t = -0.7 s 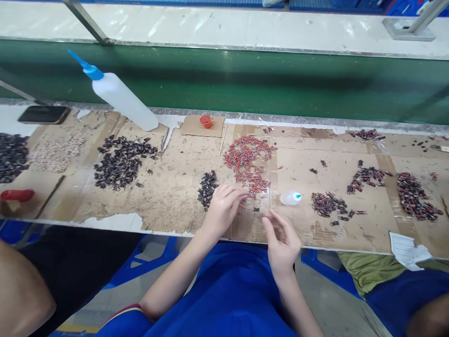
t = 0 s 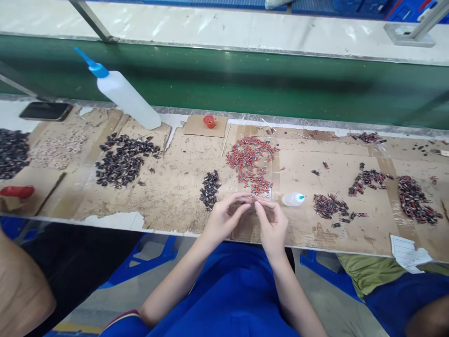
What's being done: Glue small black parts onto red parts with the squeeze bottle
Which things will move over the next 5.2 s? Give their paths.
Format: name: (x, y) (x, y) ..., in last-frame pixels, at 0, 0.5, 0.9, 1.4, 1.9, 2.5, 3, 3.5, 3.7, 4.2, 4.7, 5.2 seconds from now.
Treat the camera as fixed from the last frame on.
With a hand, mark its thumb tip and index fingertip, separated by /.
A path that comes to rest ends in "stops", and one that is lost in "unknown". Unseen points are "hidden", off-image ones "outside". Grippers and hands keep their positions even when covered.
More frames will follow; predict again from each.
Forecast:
small squeeze bottle with blue tip: (293, 199) (293, 199) (293, 199) (293, 199) (293, 199) (293, 199) (303, 204) (315, 216) (302, 214) (287, 209) stops
small black part: (254, 210) (258, 210) (263, 212) (262, 212) (260, 214) hidden hidden hidden hidden hidden hidden hidden
small black part: hidden hidden hidden hidden hidden hidden hidden (248, 203) (258, 205) stops
small red part: (253, 199) (272, 212) (266, 212) (264, 211) (262, 213) hidden hidden hidden hidden hidden hidden hidden
left hand: (248, 204)/(251, 196) (255, 209)/(260, 209) (259, 212)/(265, 210) (259, 213)/(265, 213) (260, 215)/(265, 214) (245, 205)/(251, 198) (224, 199)/(227, 202) (245, 200)/(247, 202) (259, 206)/(260, 204) (254, 206)/(258, 202) stops
right hand: (257, 204)/(254, 203) (274, 213)/(277, 213) (268, 214)/(267, 209) (263, 215)/(261, 211) (264, 218)/(261, 213) (309, 212)/(332, 202) (289, 206)/(298, 200) (320, 212)/(313, 210) (303, 210)/(302, 213) (282, 203)/(281, 206) stops

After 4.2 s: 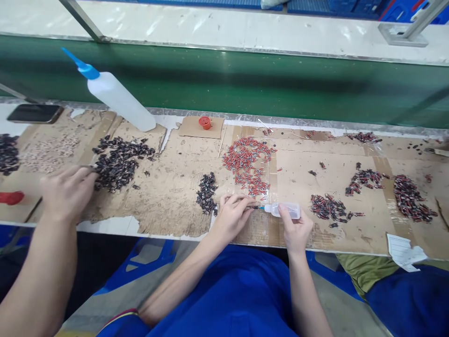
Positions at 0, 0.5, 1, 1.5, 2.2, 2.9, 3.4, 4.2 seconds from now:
small squeeze bottle with blue tip: (284, 211) (284, 210) (285, 210) (292, 201) stops
small black part: (256, 208) (255, 208) (255, 207) (251, 206) (235, 206) (245, 214) (249, 216) hidden
small red part: hidden hidden hidden hidden (260, 197) (248, 212) (251, 214) hidden
left hand: (252, 207)/(256, 204) (251, 207)/(255, 205) (250, 207)/(254, 205) (245, 205)/(253, 205) (230, 207)/(238, 206) (240, 213)/(247, 213) (247, 217)/(251, 217) (223, 202)/(224, 205)
right hand: (279, 205)/(278, 208) (282, 204)/(280, 208) (282, 204)/(281, 209) (281, 203)/(306, 203) (262, 198)/(259, 198) (248, 217)/(245, 214) (255, 219)/(248, 213) (287, 207)/(301, 197)

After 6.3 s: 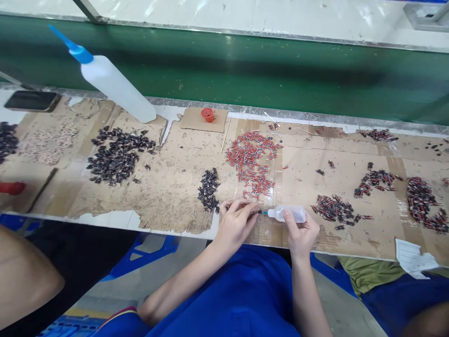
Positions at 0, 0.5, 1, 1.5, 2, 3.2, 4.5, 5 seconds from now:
small squeeze bottle with blue tip: (288, 213) (303, 204) (293, 197) stops
small red part: hidden hidden hidden (247, 204) (275, 211) (263, 214) hidden hidden
left hand: (255, 211)/(260, 207) (252, 210)/(256, 207) (240, 199)/(244, 203) (243, 202)/(246, 205) (255, 214)/(257, 211) (257, 216)/(262, 215) (224, 207)/(228, 207) (226, 205)/(230, 204)
right hand: (285, 208)/(284, 212) (297, 210)/(309, 211) (290, 211)/(322, 209) (260, 222)/(264, 214) (275, 216)/(271, 208) (263, 217)/(260, 215) unknown

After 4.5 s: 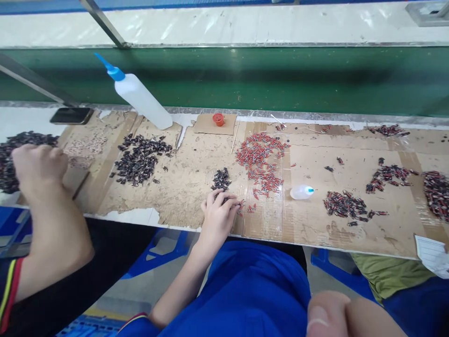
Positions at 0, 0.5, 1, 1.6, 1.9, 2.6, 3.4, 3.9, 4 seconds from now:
small squeeze bottle with blue tip: (302, 192) (302, 192) (302, 192) (305, 209) (303, 209) (299, 209) (298, 209) (314, 199) (307, 196)
left hand: (235, 205)/(239, 205) (237, 202)/(241, 202) (256, 204)/(263, 207) (263, 205)/(268, 203) (262, 204)/(266, 202) (263, 203)/(267, 202) (262, 202)/(266, 204) (259, 202)/(263, 198) (250, 195)/(255, 192)

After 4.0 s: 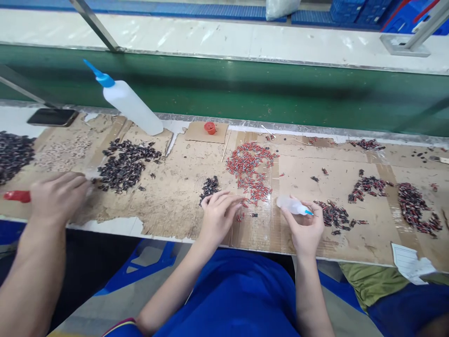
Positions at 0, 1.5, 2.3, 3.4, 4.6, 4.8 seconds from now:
small squeeze bottle with blue tip: (293, 206) (283, 201) (283, 201) (283, 201) (314, 213) (316, 215)
small black part: (255, 215) (255, 215) (262, 219) (271, 227) hidden hidden
small red part: hidden (268, 217) (264, 218) (273, 226) hidden hidden
left hand: (238, 203)/(243, 201) (257, 221)/(260, 216) (257, 221)/(262, 219) (268, 231)/(272, 227) (230, 194)/(238, 192) (220, 189)/(225, 191)
right hand: (282, 209)/(300, 206) (270, 222)/(270, 221) (266, 223)/(262, 219) (275, 231)/(270, 227) (306, 214)/(309, 209) (307, 216)/(311, 211)

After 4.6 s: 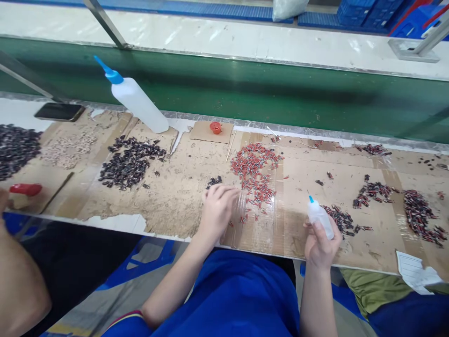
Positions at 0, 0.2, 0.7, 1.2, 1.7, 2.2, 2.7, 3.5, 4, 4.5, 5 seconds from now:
small squeeze bottle with blue tip: (320, 218) (322, 219) (321, 226) (314, 225) (300, 228) (294, 227) (296, 227) (302, 216) (296, 206) stops
left hand: (235, 195)/(242, 194) (224, 190)/(229, 192) (221, 190)/(222, 194) (242, 198)/(245, 203) (263, 222)/(265, 218) (259, 220)/(263, 217) (260, 219)/(262, 219) (258, 218)/(263, 219) (269, 215)/(271, 219) (269, 221)/(271, 222) (258, 220)/(263, 221)
right hand: (311, 218)/(314, 213) (312, 221)/(316, 216) (312, 221)/(318, 217) (315, 221)/(310, 217) (297, 222)/(295, 226) (289, 220)/(286, 223) (293, 220)/(289, 225) (292, 220)/(311, 217) (288, 225)/(308, 217) (272, 223)/(270, 222) (278, 225)/(274, 216)

